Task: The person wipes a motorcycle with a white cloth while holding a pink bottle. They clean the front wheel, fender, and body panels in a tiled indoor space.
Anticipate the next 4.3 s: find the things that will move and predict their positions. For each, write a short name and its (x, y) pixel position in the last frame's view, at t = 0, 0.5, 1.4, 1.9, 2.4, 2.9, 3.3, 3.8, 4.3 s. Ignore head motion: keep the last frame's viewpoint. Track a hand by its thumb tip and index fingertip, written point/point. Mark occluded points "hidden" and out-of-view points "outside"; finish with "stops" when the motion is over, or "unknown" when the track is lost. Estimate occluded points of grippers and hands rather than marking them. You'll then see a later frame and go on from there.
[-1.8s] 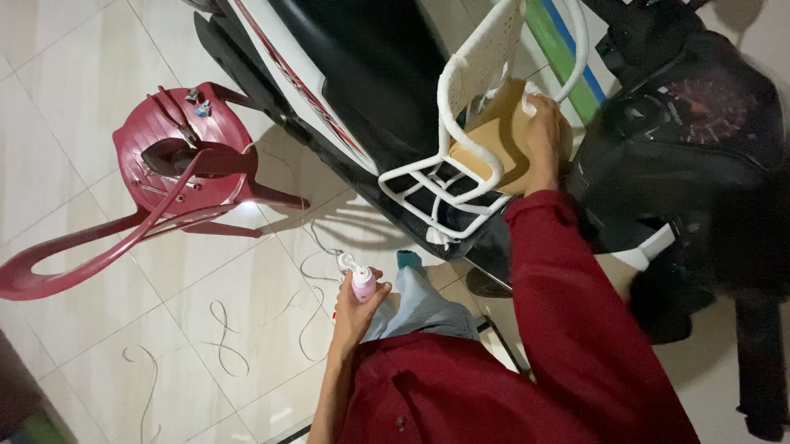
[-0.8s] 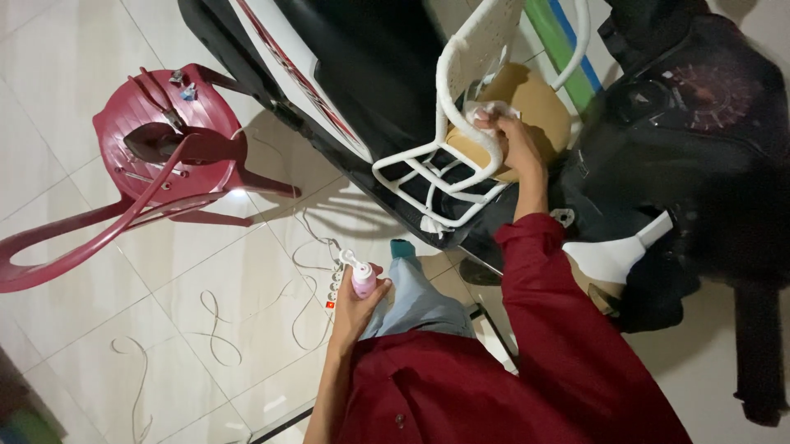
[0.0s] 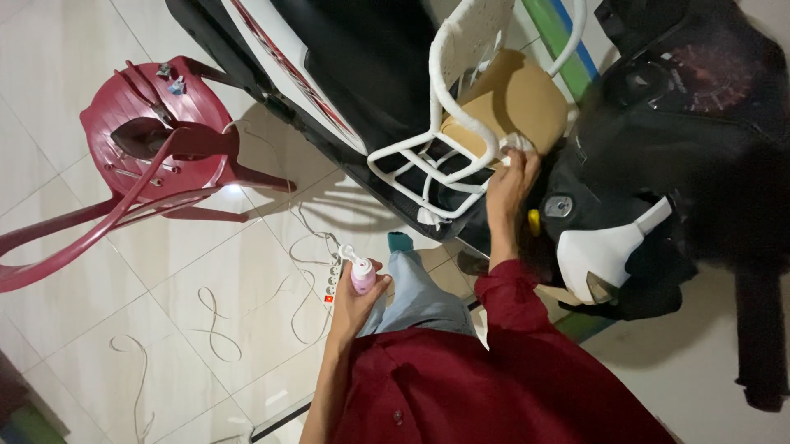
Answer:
small pink bottle with white flip cap: (363, 276) (351, 290) (313, 317) (252, 347) (194, 375) (182, 395) (158, 415) (141, 409) (93, 404)
small white wiping cloth: (513, 147) (469, 136) (379, 188) (299, 251) (243, 310) (213, 325) (188, 338) (186, 340) (138, 323)
left hand: (391, 280)/(375, 269) (380, 293)/(365, 280) (341, 318)/(329, 308) (278, 344)/(263, 328) (218, 368)/(197, 350) (203, 387)/(183, 373) (179, 405)/(150, 387) (164, 401)/(135, 384) (110, 392)/(83, 379)
right hand: (507, 165)/(504, 151) (463, 152)/(461, 136) (393, 183)/(390, 174) (313, 247)/(318, 239) (251, 287)/(254, 277) (215, 303)/(218, 294) (194, 321)/(192, 318) (189, 325)/(188, 327) (138, 303)/(138, 303)

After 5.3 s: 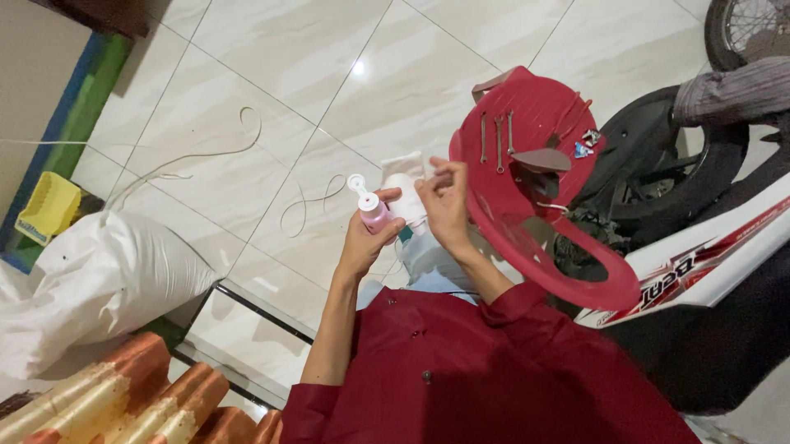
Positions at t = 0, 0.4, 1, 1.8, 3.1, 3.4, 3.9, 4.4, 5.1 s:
small pink bottle with white flip cap: (373, 212) (374, 184) (387, 171) (406, 112) outside outside outside outside outside
small white wiping cloth: (405, 185) (418, 152) (438, 138) (450, 119) outside outside outside outside outside
left hand: (410, 223)/(399, 193) (413, 192)/(403, 169) (418, 182)/(404, 162) (431, 136)/(424, 98) outside outside outside outside outside
right hand: (418, 181)/(438, 171) (411, 160)/(411, 154) (433, 137)/(435, 130) (440, 120)/(461, 96) outside outside outside outside outside

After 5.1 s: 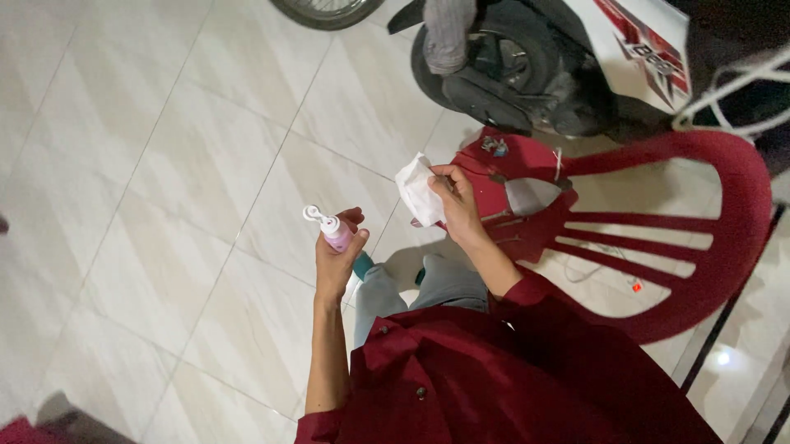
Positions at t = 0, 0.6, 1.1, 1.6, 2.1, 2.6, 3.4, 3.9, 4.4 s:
small pink bottle with white flip cap: (336, 234) (276, 225) (208, 224) (157, 210) (146, 138) (178, 68) (220, 26) outside outside
small white wiping cloth: (420, 190) (376, 204) (318, 200) (264, 168) (220, 90) (193, 27) (229, 13) outside outside
left hand: (372, 231)/(359, 230) (310, 234)/(299, 224) (242, 228)/(232, 221) (187, 205)/(179, 191) (174, 130)/(165, 125) (205, 69)/(191, 68) (207, 38)/(201, 31) outside outside
right hand: (422, 177)/(424, 168) (386, 194)/(391, 186) (325, 189)/(329, 182) (268, 155)/(270, 147) (229, 82)/(230, 57) (202, 32)/outside (226, 6)/outside outside outside

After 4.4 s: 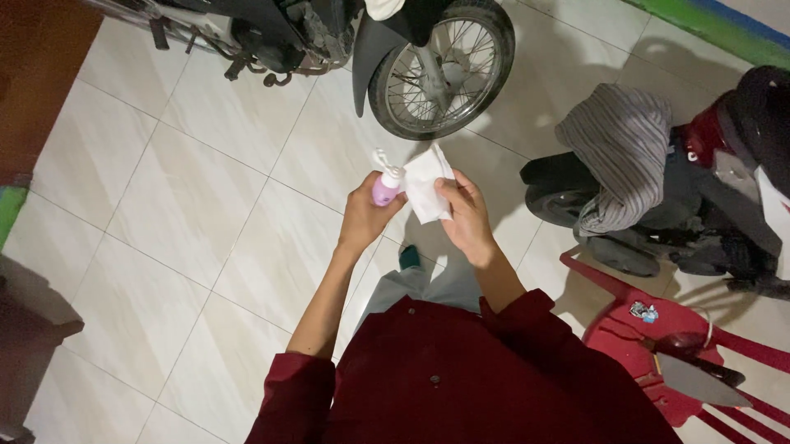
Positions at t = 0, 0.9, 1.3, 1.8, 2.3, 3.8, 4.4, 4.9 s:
small pink bottle with white flip cap: (386, 187) (347, 116) (362, 75) (385, 49) (368, 25) (301, 52) (339, 27) (345, 22)
small white wiping cloth: (428, 184) (432, 74) (450, 14) outside outside outside outside outside
left hand: (406, 198)/(393, 185) (376, 108)/(361, 106) (391, 59)/(375, 65) (414, 39)/(398, 42) (399, 16)/(383, 19) (315, 23)/(304, 37) outside/(341, 11) outside/(348, 8)
right hand: (434, 180)/(431, 169) (438, 68)/(438, 61) (454, 6)/(455, 0) outside outside outside outside outside

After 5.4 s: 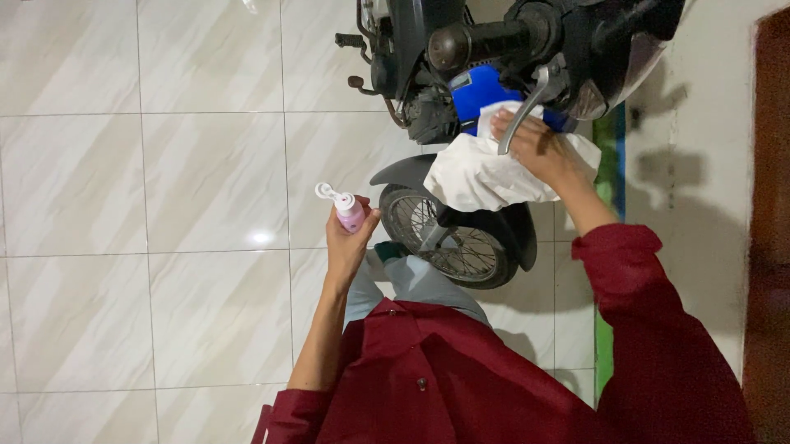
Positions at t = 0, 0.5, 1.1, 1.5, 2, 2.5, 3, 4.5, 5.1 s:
small pink bottle with white flip cap: (349, 213) (358, 214) (370, 216) (369, 222) (371, 235) (355, 250) (349, 267) (361, 296) (397, 309)
small white wiping cloth: (496, 118) (485, 85) (542, 121) (516, 119) (542, 123) (520, 129) (550, 126) (499, 207) (487, 205)
left hand: (382, 211)/(368, 203) (392, 214)/(377, 206) (403, 217)/(389, 208) (397, 224)/(387, 217) (400, 237)/(389, 231) (383, 252)/(372, 244) (378, 268)/(368, 262) (390, 290)/(376, 284) (425, 298)/(408, 293)
right hand: (507, 145)/(491, 137) (499, 120)/(481, 93) (549, 135)/(545, 125) (537, 147)/(516, 114) (544, 140)/(538, 110) (523, 152)/(504, 142) (550, 147)/(540, 131) (507, 200)/(511, 198) (494, 206)/(493, 202)

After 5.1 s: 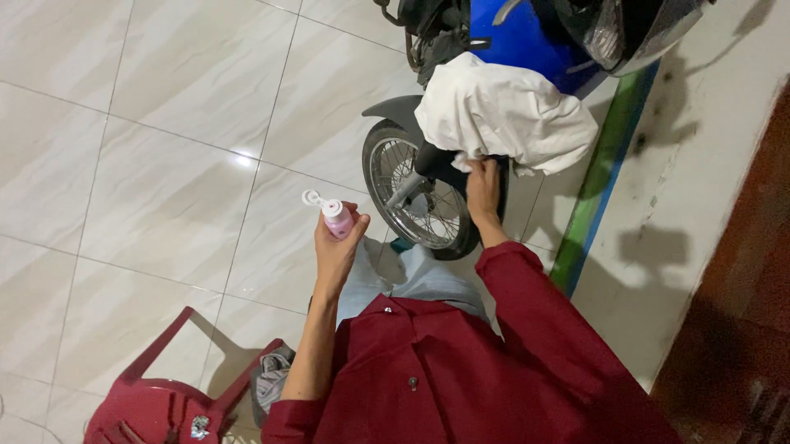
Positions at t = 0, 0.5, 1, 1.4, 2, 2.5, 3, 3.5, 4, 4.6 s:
small pink bottle with white flip cap: (337, 218) (378, 235) (379, 262) (405, 260) (386, 296) (354, 336) (348, 340) (347, 335) (344, 336) (345, 345)
small white wiping cloth: (467, 162) (474, 166) (471, 165) (520, 176) (487, 167) (453, 179) (429, 156) (446, 168) (421, 156) (439, 177)
left hand: (370, 216)/(355, 208) (412, 232)/(393, 222) (413, 255)/(396, 248) (438, 256)/(421, 247) (418, 287)/(401, 281) (385, 319)/(367, 317) (372, 322)/(356, 322) (371, 317)/(355, 316) (368, 318)/(351, 317) (369, 327)/(353, 326)
right hand: (474, 165)/(474, 161) (475, 169)/(474, 161) (472, 167)/(471, 158) (514, 187)/(511, 175) (484, 172)/(484, 168) (452, 188)/(446, 178) (432, 172)/(419, 161) (455, 182)/(440, 170) (423, 173)/(409, 160) (450, 190)/(435, 182)

